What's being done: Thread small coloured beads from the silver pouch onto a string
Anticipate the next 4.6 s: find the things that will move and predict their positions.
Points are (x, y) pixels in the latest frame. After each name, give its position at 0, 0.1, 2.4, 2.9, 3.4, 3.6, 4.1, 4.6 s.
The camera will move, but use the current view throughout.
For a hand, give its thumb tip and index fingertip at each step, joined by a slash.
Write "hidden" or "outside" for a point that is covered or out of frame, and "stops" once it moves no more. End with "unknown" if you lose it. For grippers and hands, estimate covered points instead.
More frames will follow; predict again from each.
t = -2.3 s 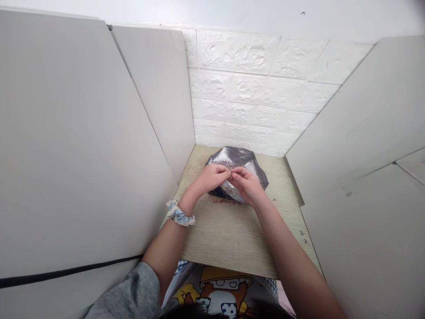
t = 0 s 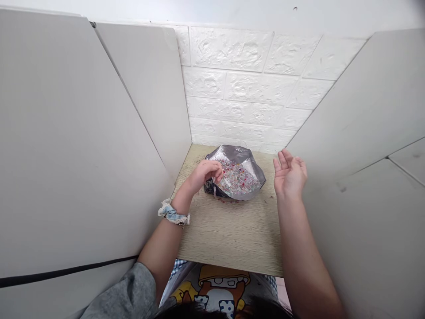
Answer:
left hand: (218, 170)/(215, 178) (221, 167)/(215, 179) (226, 163)/(227, 168) (221, 160)/(222, 167) (225, 166)/(225, 174) (225, 166)/(224, 175) (224, 166)/(223, 173) (221, 160)/(222, 165)
right hand: (297, 156)/(292, 159) (292, 154)/(287, 157) (293, 115)/(265, 135) (216, 166)/(220, 167) (225, 189)/(222, 188) (233, 192)/(227, 192) (248, 180)/(241, 181) (232, 173)/(227, 177)

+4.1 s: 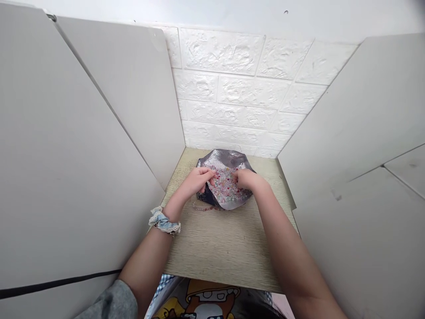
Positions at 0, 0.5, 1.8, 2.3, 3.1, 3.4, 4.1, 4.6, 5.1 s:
left hand: (217, 172)/(216, 180) (212, 166)/(214, 172) (205, 163)/(208, 169) (211, 169)/(215, 176) (221, 179)/(217, 189) (220, 178)/(216, 188) (220, 178)/(219, 188) (220, 178)/(220, 188) (221, 178)/(216, 189)
right hand: (243, 186)/(235, 187) (226, 179)/(221, 183) (223, 182)/(216, 184) (219, 180)/(218, 185) (224, 177)/(223, 176) stops

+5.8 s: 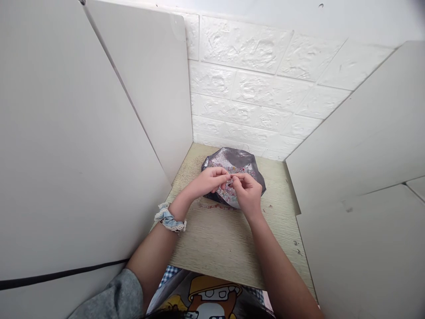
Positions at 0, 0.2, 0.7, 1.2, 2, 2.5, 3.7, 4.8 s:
left hand: (229, 177)/(227, 182) (219, 177)/(219, 179) (204, 168)/(201, 173) (209, 163)/(209, 176) (224, 167)/(231, 167) (231, 175)/(234, 169) (223, 166)/(222, 173) (228, 178)/(228, 183)
right hand: (235, 178)/(232, 179) (251, 171)/(248, 172) (276, 175)/(274, 176) (269, 174)/(267, 174) (229, 181)/(223, 179) (230, 180)/(225, 178) (224, 192)/(221, 193) (233, 176)/(231, 175)

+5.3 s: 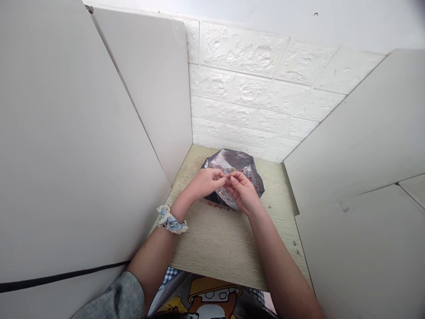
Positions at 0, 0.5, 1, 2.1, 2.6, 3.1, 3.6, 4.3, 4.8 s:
left hand: (228, 179)/(225, 186) (225, 180)/(222, 187) (226, 181)/(224, 187) (231, 176)/(231, 184) (230, 176)/(229, 181) (222, 169)/(224, 172) (223, 172)/(222, 177) (232, 178)/(232, 183) (232, 179)/(233, 183)
right hand: (231, 178)/(232, 177) (230, 179)/(232, 178) (227, 180)/(230, 179) (230, 180)/(228, 179) (232, 179)/(228, 181) (233, 190)/(229, 192) (230, 191)/(227, 193) (233, 180)/(234, 178) (237, 178)/(236, 177)

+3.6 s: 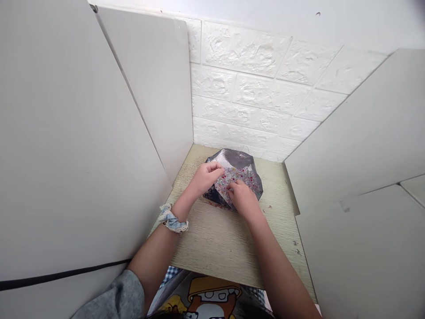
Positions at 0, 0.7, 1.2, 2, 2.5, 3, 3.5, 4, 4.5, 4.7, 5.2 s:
left hand: (224, 171)/(223, 177) (233, 177)/(233, 183) (233, 178)/(234, 183) (232, 178)/(232, 184) (232, 178)/(228, 188) (234, 179)/(235, 187) (232, 181)/(232, 187) (229, 180)/(230, 188) (226, 176)/(226, 183) (227, 175)/(226, 181) (227, 172)/(227, 178)
right hand: (230, 190)/(228, 192) (234, 179)/(235, 177) (237, 178)/(236, 176) (232, 181)/(232, 179) (232, 182)/(233, 185) (233, 183)/(232, 183) (234, 183)/(232, 182) (234, 179)/(230, 179) (231, 187)/(228, 188) stops

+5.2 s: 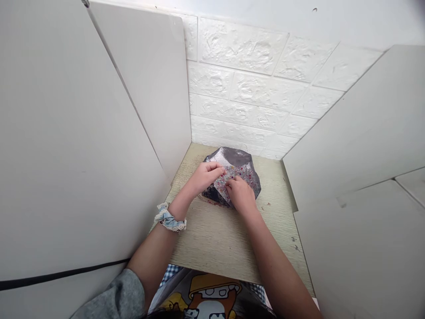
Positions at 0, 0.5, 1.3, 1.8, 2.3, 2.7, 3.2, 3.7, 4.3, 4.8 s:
left hand: (226, 170)/(225, 176) (227, 172)/(225, 179) (230, 174)/(230, 181) (231, 174)/(226, 186) (230, 172)/(224, 186) (230, 173)/(224, 186) (230, 172)/(222, 186) (229, 174)/(221, 185) (228, 174)/(229, 169) (230, 174)/(232, 170)
right hand: (228, 185)/(227, 189) (235, 174)/(231, 177) (233, 175)/(230, 173) (231, 176)/(230, 174) (231, 176)/(228, 175) (231, 176)/(228, 174) (230, 177)/(225, 175) stops

